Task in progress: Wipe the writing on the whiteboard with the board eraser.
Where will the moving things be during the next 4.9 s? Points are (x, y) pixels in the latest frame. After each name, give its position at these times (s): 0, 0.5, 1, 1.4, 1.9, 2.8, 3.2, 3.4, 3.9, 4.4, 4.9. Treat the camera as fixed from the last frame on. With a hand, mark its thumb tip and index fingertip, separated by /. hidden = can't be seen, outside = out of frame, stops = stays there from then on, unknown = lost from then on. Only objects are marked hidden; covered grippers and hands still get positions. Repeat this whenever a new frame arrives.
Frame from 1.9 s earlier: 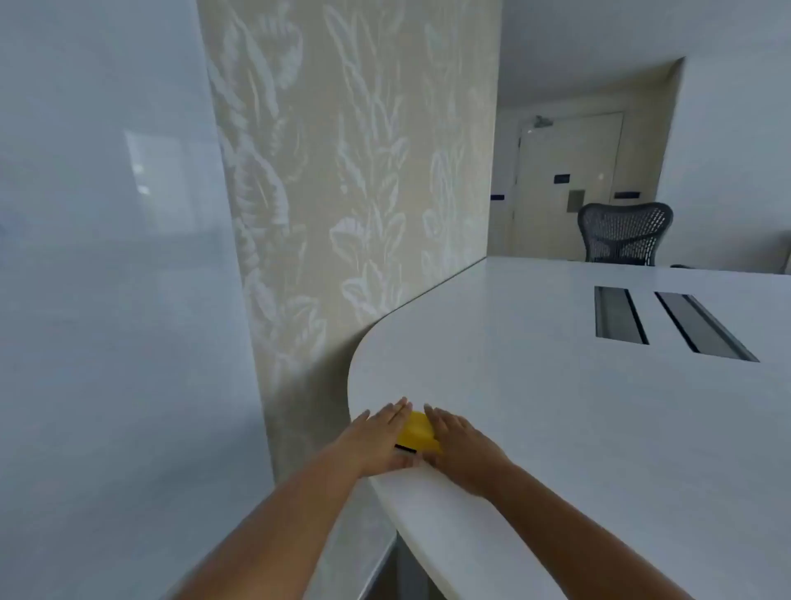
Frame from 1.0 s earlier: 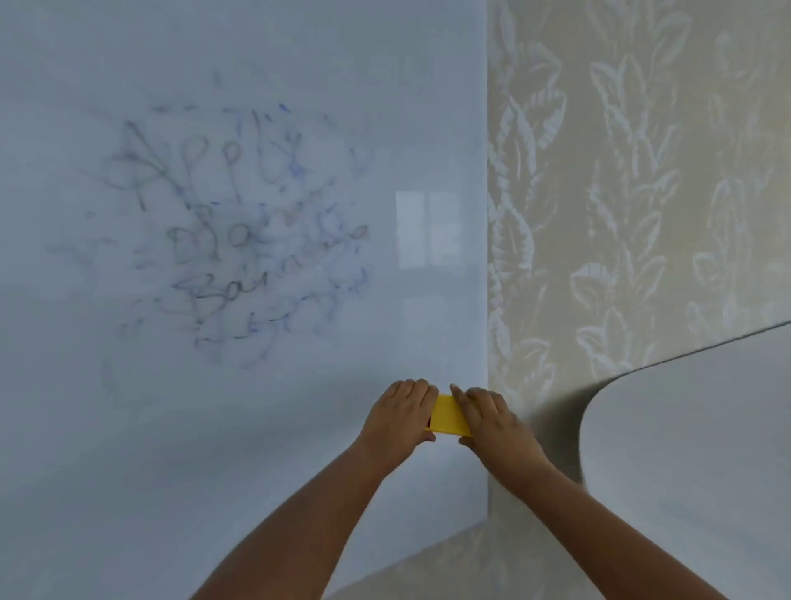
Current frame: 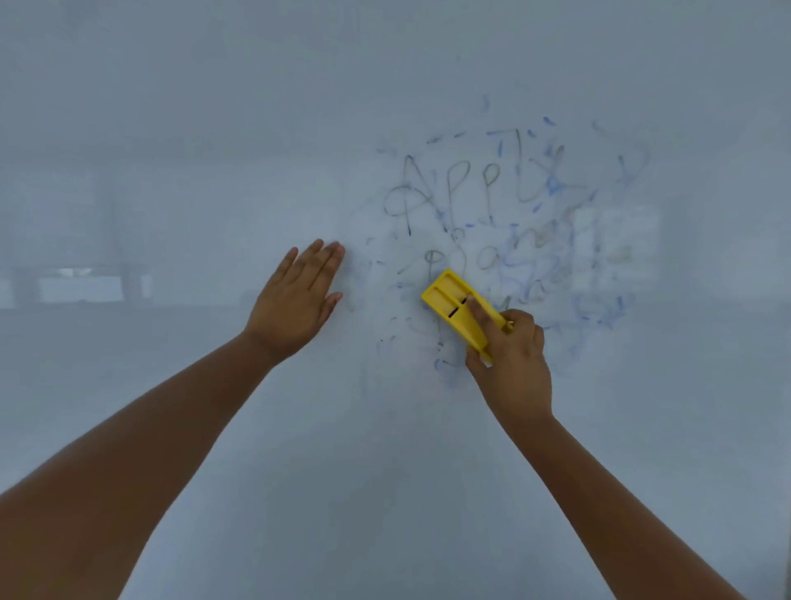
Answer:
yellow board eraser: (468, 315) (427, 275) (376, 267) (376, 259) (376, 285) (456, 351) (485, 367) (464, 367) (508, 366) (610, 335) (628, 279)
left hand: (338, 289)/(332, 254) (307, 260)/(323, 217) (302, 265)/(312, 217) (314, 264)/(309, 217) (305, 261)/(306, 215) (326, 271)/(321, 230) (321, 272)/(319, 230) (324, 275)/(319, 233) stops
right hand: (472, 353)/(473, 296) (416, 311)/(434, 255) (358, 301)/(381, 244) (363, 294)/(380, 239) (365, 319)/(378, 263) (432, 381)/(466, 334) (461, 394)/(498, 347) (442, 396)/(470, 347) (500, 394)/(513, 338) (591, 364)/(626, 314) (612, 313)/(645, 262)

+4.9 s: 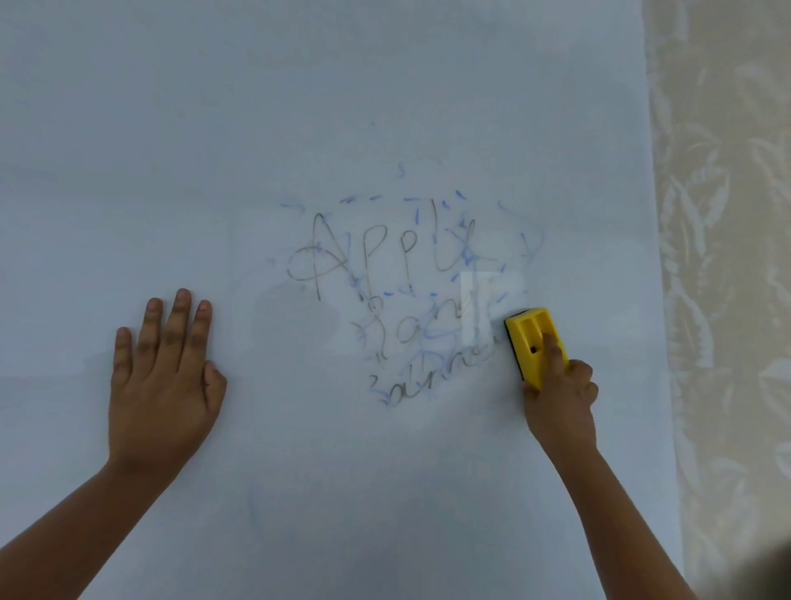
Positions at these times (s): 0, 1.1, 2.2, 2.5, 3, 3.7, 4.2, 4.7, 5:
yellow board eraser: (540, 351) (534, 326) (504, 218) (480, 198) (439, 173) (317, 237) (258, 251) (297, 256) (409, 245)
left hand: (206, 355)/(196, 300) (205, 357)/(196, 302) (205, 359)/(197, 302) (208, 364)/(201, 306) (204, 361)/(197, 304) (207, 368)/(193, 311) (203, 365)/(188, 310) stops
right hand: (530, 387)/(553, 335) (519, 357)/(551, 310) (490, 236)/(518, 190) (458, 204)/(493, 179) (415, 176)/(447, 148) (294, 254)/(310, 212) (236, 271)/(251, 227) (272, 273)/(297, 238) (386, 250)/(420, 221)

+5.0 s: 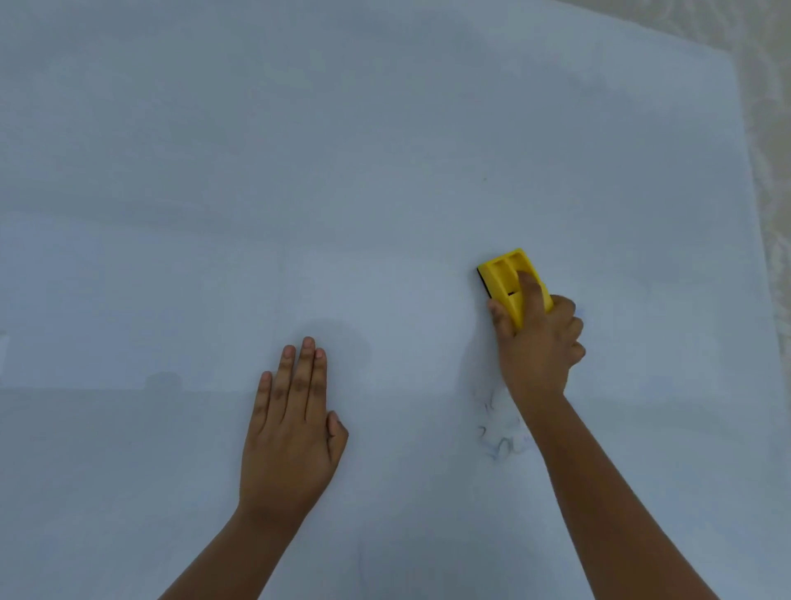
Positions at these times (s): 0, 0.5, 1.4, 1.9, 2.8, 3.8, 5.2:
yellow board eraser: (519, 296) (520, 337) (433, 543) (530, 452) (548, 393) (583, 325) (550, 264)
right hand: (497, 300)/(529, 272) (492, 345)/(523, 321) (418, 548)/(423, 510) (496, 461)/(530, 431) (516, 403)/(553, 373) (553, 323)/(599, 313) (526, 263)/(567, 247)

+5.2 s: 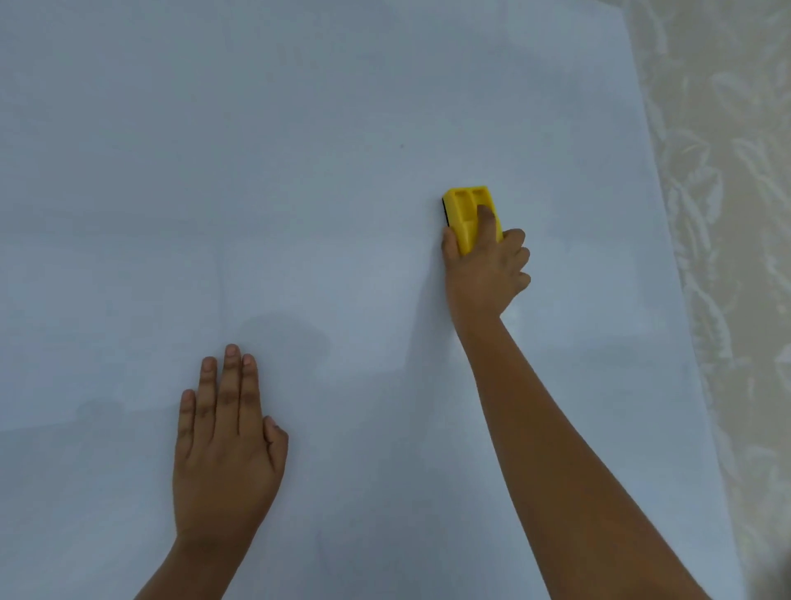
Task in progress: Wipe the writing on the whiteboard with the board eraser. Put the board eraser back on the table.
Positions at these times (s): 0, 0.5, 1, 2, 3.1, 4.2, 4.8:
yellow board eraser: (475, 229) (427, 313) (584, 266) (428, 384) (382, 429) (716, 454) outside
left hand: (259, 413)/(236, 355) (257, 414)/(234, 356) (257, 413)/(233, 357) (255, 413)/(235, 359) (344, 496)/(344, 412) (661, 511)/(669, 443) outside
right hand: (451, 230)/(488, 210) (411, 330)/(429, 297) (560, 262)/(598, 256) (402, 397)/(427, 363) (366, 447)/(375, 402) (739, 498)/(720, 417) outside

